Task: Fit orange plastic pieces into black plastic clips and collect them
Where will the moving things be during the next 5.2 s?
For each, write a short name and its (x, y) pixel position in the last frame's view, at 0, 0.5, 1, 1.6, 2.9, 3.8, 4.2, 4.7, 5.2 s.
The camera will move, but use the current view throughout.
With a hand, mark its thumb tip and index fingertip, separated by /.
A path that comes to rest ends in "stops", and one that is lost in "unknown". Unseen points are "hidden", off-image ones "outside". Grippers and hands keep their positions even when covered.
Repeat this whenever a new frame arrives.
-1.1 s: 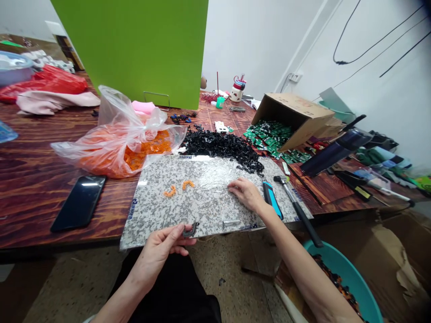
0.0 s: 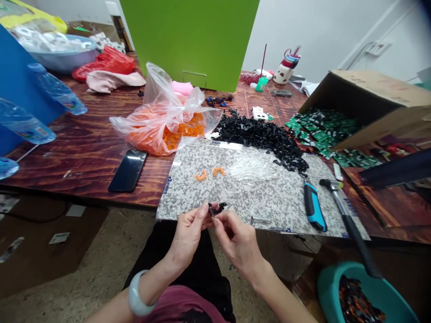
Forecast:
black plastic clip: (218, 208) (220, 210) (220, 210) (220, 212) (218, 211) (215, 222) stops
thin clear plastic strip: (213, 215) hidden hidden hidden hidden hidden (216, 224) hidden hidden
left hand: (211, 204)/(220, 205) (213, 210)/(223, 211) (219, 215)/(225, 218) (219, 215)/(225, 214) (215, 213)/(221, 219) (212, 227)/(208, 246) (211, 219)/(215, 227) (211, 219)/(215, 227) (214, 221)/(218, 225)
right hand: (216, 224)/(214, 227) (218, 223)/(214, 227) (219, 224)/(216, 229) (218, 224)/(215, 230) (215, 225)/(213, 226) (216, 232)/(211, 223) (214, 231)/(219, 217) (216, 229)/(214, 227) (220, 225)/(216, 223)

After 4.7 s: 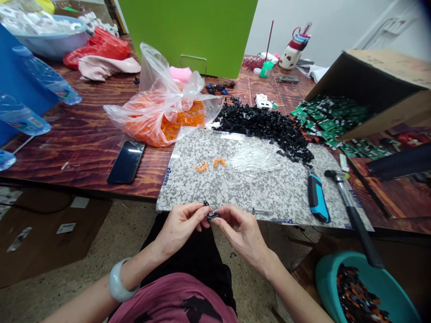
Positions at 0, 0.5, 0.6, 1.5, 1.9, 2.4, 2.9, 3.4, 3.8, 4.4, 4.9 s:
black plastic clip: (211, 214) (213, 213) (213, 213) (209, 201) (211, 201) (210, 201) (211, 201) (210, 201) (210, 207) (209, 215) (205, 212)
thin clear plastic strip: hidden hidden hidden (221, 213) hidden hidden hidden hidden (221, 207) (216, 215) (207, 214)
left hand: (211, 210)/(215, 218) (214, 212)/(219, 217) (214, 211)/(219, 215) (209, 203)/(215, 202) (208, 203)/(215, 205) (209, 203)/(215, 208) (210, 205)/(216, 211) (210, 203)/(216, 211) (208, 211)/(207, 226) (208, 212)/(210, 225) (205, 204)/(208, 216)
right hand: (216, 220)/(214, 218) (220, 216)/(216, 214) (220, 216)/(216, 213) (216, 211)/(215, 213) (212, 213)/(209, 219) (211, 215)/(208, 220) (212, 215)/(209, 221) (212, 213)/(210, 216) (212, 215)/(214, 211) (210, 228)/(215, 212) (209, 222)/(211, 223)

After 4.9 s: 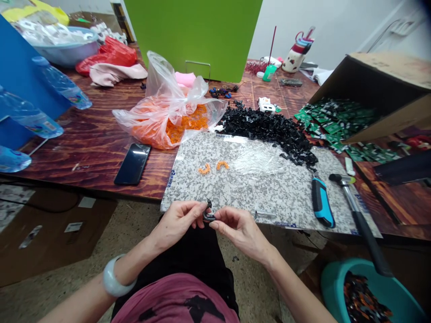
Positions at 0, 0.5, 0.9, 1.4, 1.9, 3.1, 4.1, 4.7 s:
black plastic clip: (208, 214) (211, 207) (209, 210) (208, 202) (208, 205) (200, 192) (210, 203) (209, 202)
curved orange plastic piece: (222, 164) (222, 164) (222, 164) (222, 164) (222, 164) (220, 179) (211, 205) (210, 204)
left hand: (208, 206)/(211, 217) (210, 214)/(216, 224) (207, 216)/(208, 230) (210, 206)/(211, 220) (210, 210)/(208, 226) (197, 193)/(200, 205) (208, 209)/(214, 222) (206, 207)/(212, 221)
right hand: (212, 224)/(213, 225) (217, 211)/(218, 205) (214, 213)/(212, 214) (214, 202)/(213, 213) (210, 202)/(210, 213) (225, 185)/(223, 185) (223, 206)/(209, 194) (221, 205)/(214, 203)

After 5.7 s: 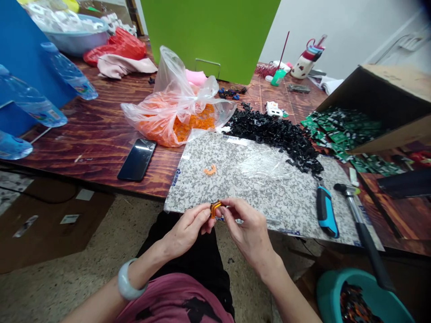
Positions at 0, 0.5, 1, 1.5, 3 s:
black plastic clip: (214, 205) (215, 208) (216, 214) (216, 215) (217, 227)
curved orange plastic piece: (215, 207) (216, 209) (216, 217) (217, 218) (215, 231)
left hand: (211, 210)/(217, 222) (216, 216)/(212, 229) (215, 223)/(213, 235) (216, 225)/(216, 235) (212, 236)/(213, 248)
right hand: (225, 209)/(220, 206) (223, 213)/(219, 211) (222, 219)/(215, 212) (222, 221)/(216, 217) (222, 233)/(215, 231)

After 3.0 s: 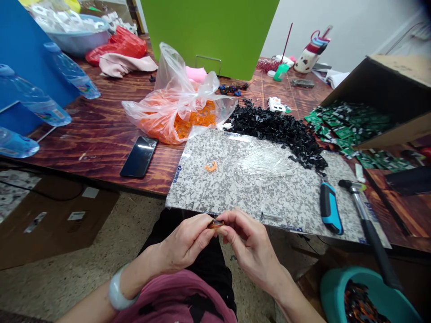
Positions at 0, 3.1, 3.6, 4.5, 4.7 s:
black plastic clip: hidden hidden hidden (306, 162) (292, 171)
right hand: (222, 227)/(215, 226) (295, 274)/(286, 274) (324, 180)/(317, 179) (308, 152)/(303, 157) (306, 160)/(297, 169)

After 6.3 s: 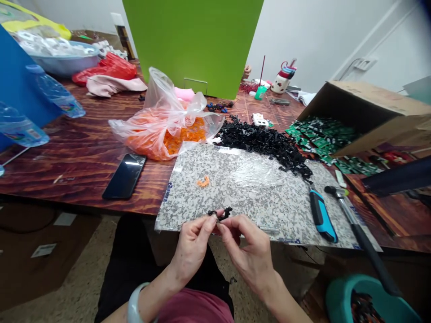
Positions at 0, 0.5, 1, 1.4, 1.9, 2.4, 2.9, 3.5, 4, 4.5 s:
black plastic clip: (222, 214) (219, 215) (218, 214) (217, 215) (213, 213) (211, 221) (205, 228) (205, 223) (205, 225) (203, 232)
thin clear plastic strip: (218, 220) (214, 221) hidden hidden hidden (219, 220) (215, 228) hidden hidden hidden
left hand: (216, 217)/(228, 224) (213, 220)/(226, 226) (214, 218)/(225, 221) (214, 218)/(223, 227) (210, 216)/(218, 222) (208, 224)/(207, 244) (206, 227)/(210, 241) (209, 227)/(207, 243) (205, 229)/(201, 248) (205, 238)/(201, 257)
right hand: (224, 228)/(221, 234) (221, 228)/(217, 233) (218, 228)/(214, 234) (217, 227)/(212, 233) (215, 227)/(215, 227) (216, 228)/(218, 225) (212, 239)/(219, 233) (212, 235)/(212, 230) (209, 235)/(213, 235) (205, 243)/(216, 249)

